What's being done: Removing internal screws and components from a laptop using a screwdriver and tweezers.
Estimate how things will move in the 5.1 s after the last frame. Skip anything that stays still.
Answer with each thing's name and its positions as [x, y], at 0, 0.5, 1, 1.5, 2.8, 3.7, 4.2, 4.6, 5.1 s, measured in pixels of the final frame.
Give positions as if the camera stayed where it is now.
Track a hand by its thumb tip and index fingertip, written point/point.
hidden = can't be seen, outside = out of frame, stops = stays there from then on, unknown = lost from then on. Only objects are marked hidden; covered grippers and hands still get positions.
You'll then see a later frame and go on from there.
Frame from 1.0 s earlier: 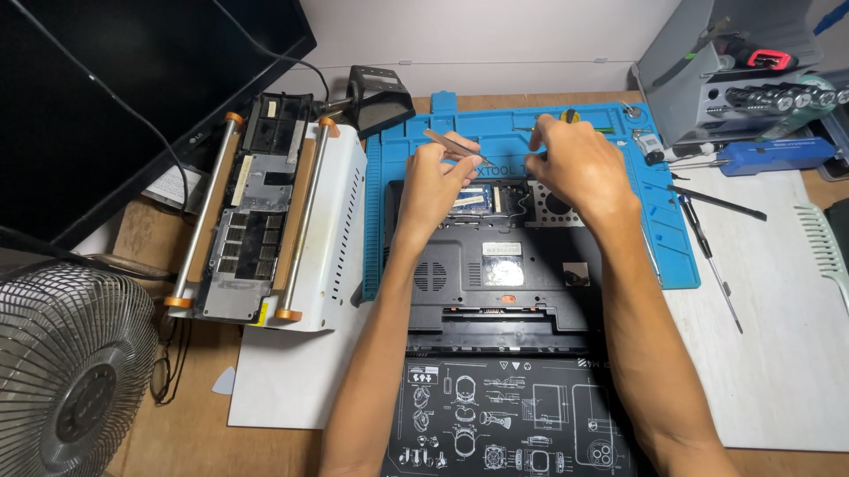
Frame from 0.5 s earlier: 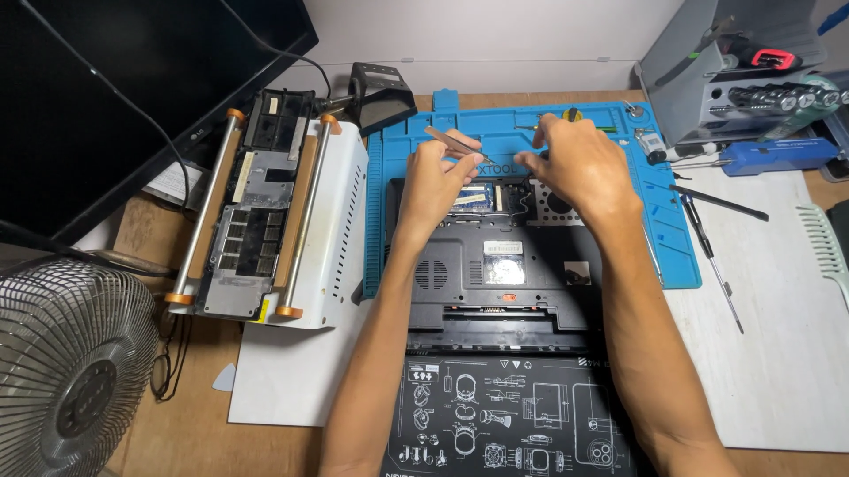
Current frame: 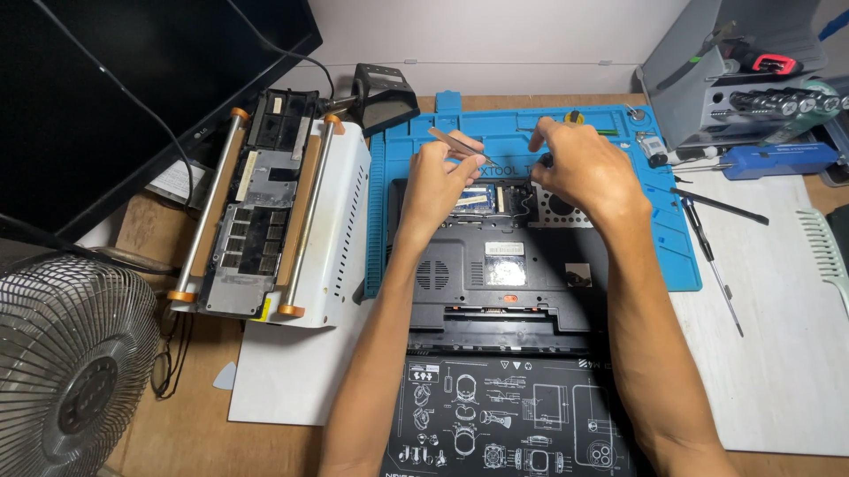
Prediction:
metal tweezers: [462, 147] [459, 147] [451, 143] [453, 144] [440, 149] [442, 156] stops
precision screwdriver: [545, 159] [547, 157] [559, 132] [543, 133] [549, 129] stops
left hand: [481, 159]/[484, 150] [478, 158]/[482, 149] [470, 153]/[473, 148] [473, 154]/[476, 149] [457, 151]/[460, 148] [460, 156]/[463, 157] stops
right hand: [541, 172]/[539, 151] [544, 173]/[537, 152] [547, 145]/[555, 132] [528, 145]/[536, 132] [534, 141]/[543, 130] [534, 145]/[545, 135] stops

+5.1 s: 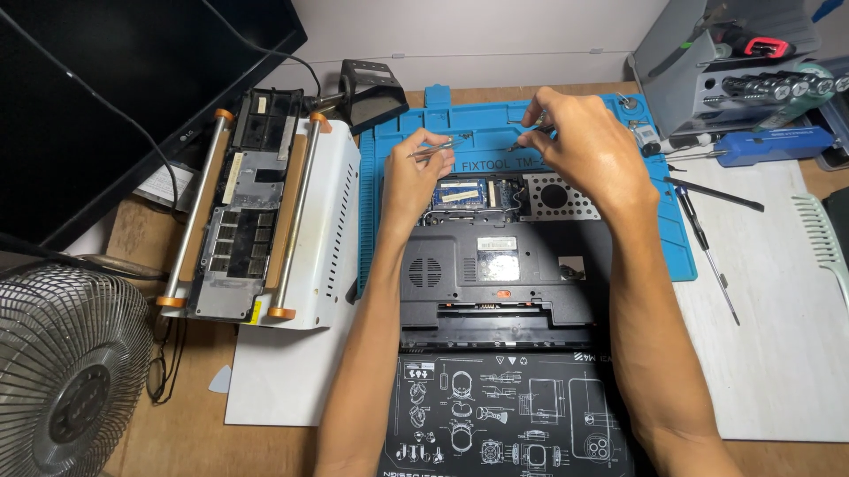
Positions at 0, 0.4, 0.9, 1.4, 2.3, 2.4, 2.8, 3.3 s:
metal tweezers: [432, 150] [431, 146] [422, 139] [427, 134] [438, 125] [438, 124] [418, 111] [426, 157]
precision screwdriver: [539, 125] [538, 125] [536, 127] [539, 135] [589, 128] [587, 128] [553, 136] [508, 180]
left hand: [444, 152]/[451, 148] [439, 148]/[446, 144] [441, 140]/[443, 133] [441, 135]/[445, 130] [452, 126]/[459, 125] [452, 126]/[460, 126] [428, 114]/[432, 140] [433, 183]/[423, 170]
right hand: [523, 138]/[535, 129] [524, 140]/[535, 129] [520, 138]/[532, 137] [513, 144]/[526, 142] [584, 131]/[583, 130] [584, 131]/[583, 131] [562, 151]/[561, 139] [508, 191]/[508, 191]

